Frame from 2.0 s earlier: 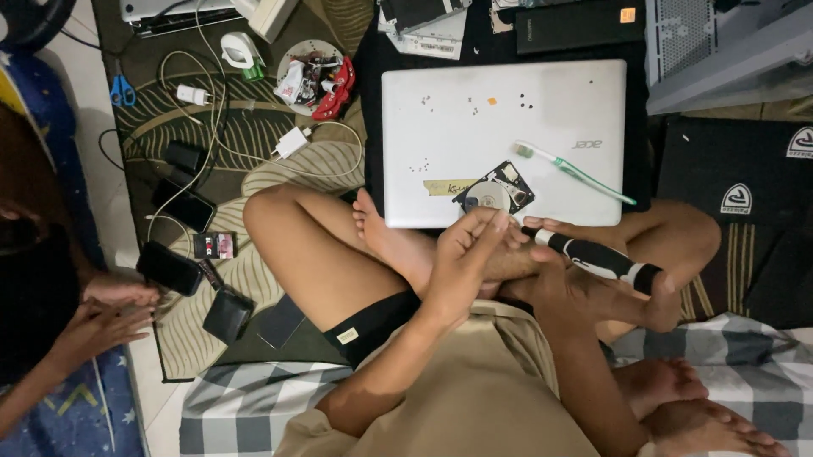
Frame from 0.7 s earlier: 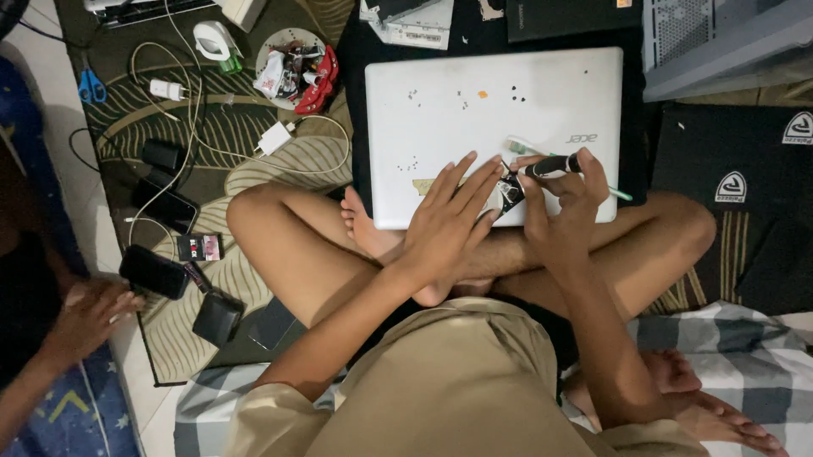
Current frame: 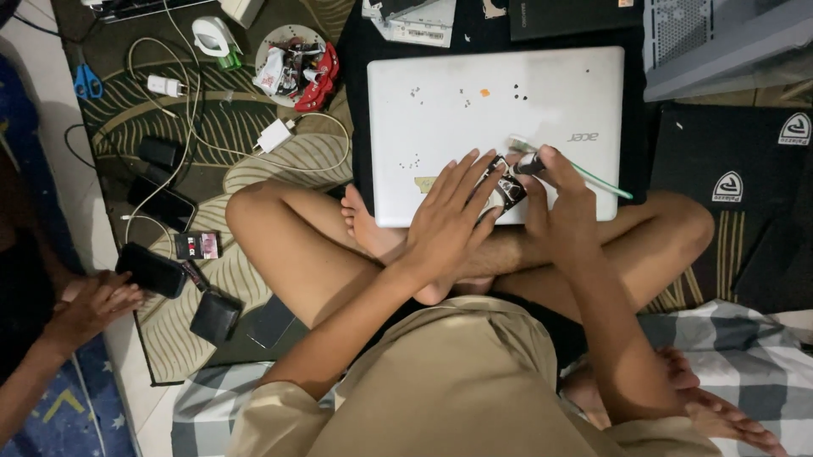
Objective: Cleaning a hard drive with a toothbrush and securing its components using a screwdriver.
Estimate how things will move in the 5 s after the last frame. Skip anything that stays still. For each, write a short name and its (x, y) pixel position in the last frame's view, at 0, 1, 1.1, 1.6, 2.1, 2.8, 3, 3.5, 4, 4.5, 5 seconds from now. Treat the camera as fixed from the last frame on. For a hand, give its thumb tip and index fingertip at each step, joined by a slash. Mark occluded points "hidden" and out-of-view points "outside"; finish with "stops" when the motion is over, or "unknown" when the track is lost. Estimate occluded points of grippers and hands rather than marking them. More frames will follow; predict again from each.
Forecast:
black and white screwdriver: (528, 165) (534, 166) (532, 161) (538, 167) (542, 166) (530, 166) (529, 167) (532, 166) (552, 122) (521, 73) (536, 80)
right hand: (531, 179)/(554, 146) (512, 181)/(555, 144) (511, 180)/(552, 140) (514, 178)/(562, 144) (513, 178)/(567, 140) (523, 180)/(549, 153) (524, 180)/(553, 152) (521, 177)/(554, 151) (518, 128)/(545, 96) (490, 83)/(508, 64) (504, 86)/(526, 66)

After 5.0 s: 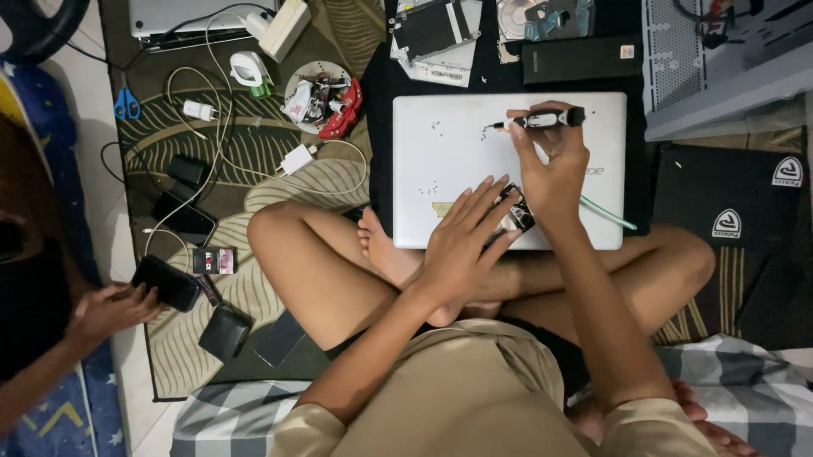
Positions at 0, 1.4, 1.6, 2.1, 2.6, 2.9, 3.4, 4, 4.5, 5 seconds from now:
black and white screwdriver: (542, 119) (605, 161) (607, 165) (605, 171) (614, 255) (589, 292) (584, 295) (617, 246) (545, 178) (535, 177)
left hand: (518, 231)/(517, 192) (487, 136)/(486, 137) (488, 136)/(488, 138) (488, 134)/(488, 133) (484, 243)/(499, 231) (495, 255)/(515, 250) (496, 255)/(516, 252) (486, 233)/(505, 209) (510, 247)/(503, 198) (509, 244)/(501, 196)
right hand: (513, 124)/(534, 108) (581, 162)/(607, 153) (580, 164)/(606, 155) (577, 175)/(605, 166) (583, 261)/(693, 258) (606, 298)/(612, 284) (655, 323)/(560, 263) (583, 233)/(688, 247) (531, 184)/(567, 156) (520, 187)/(560, 155)

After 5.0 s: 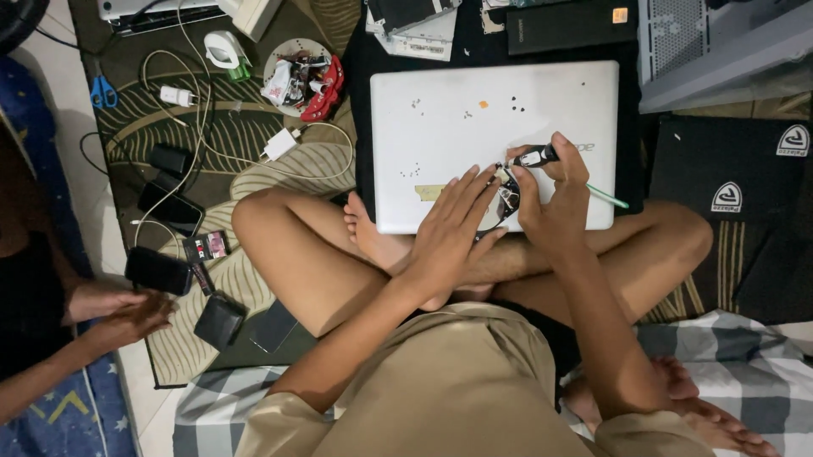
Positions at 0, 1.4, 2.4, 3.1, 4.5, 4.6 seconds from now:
black and white screwdriver: (533, 156) (520, 155) (518, 154) (517, 152) (590, 130) (581, 138)
right hand: (519, 167)/(561, 132) (512, 165)/(535, 130) (499, 168)/(528, 132) (509, 166)/(534, 127) (606, 150)/(605, 123) (601, 156)/(596, 128)

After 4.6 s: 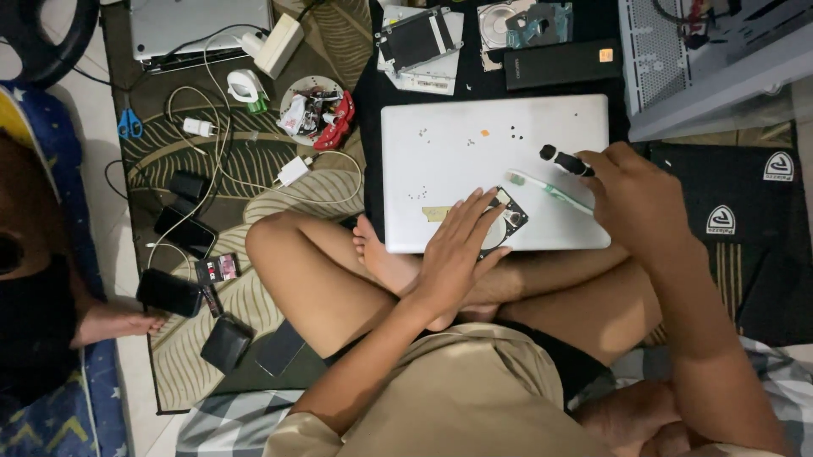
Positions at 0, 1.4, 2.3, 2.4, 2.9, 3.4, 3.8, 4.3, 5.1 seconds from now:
opened hard drive: (493, 222) (499, 225) (499, 217) (502, 218) (506, 230) stops
thin metal pick tool: hidden (505, 58) (590, 142) (607, 184) (567, 219) (516, 214) (516, 214) (539, 205) (523, 211)
left hand: (508, 248)/(499, 205) (498, 259)/(506, 211) (502, 235)/(502, 211) (498, 224)/(503, 207) (505, 233)/(506, 195) (508, 233)/(501, 194) (507, 233)/(499, 195) (493, 221)/(496, 197) (495, 218)/(496, 201)
right hand: (591, 181)/(585, 154) (508, 61)/(514, 53) (589, 156)/(588, 147) (616, 191)/(603, 183) (566, 213)/(561, 207) (526, 226)/(517, 200) (528, 220)/(517, 198) (542, 213)/(536, 204) (543, 224)/(523, 209)

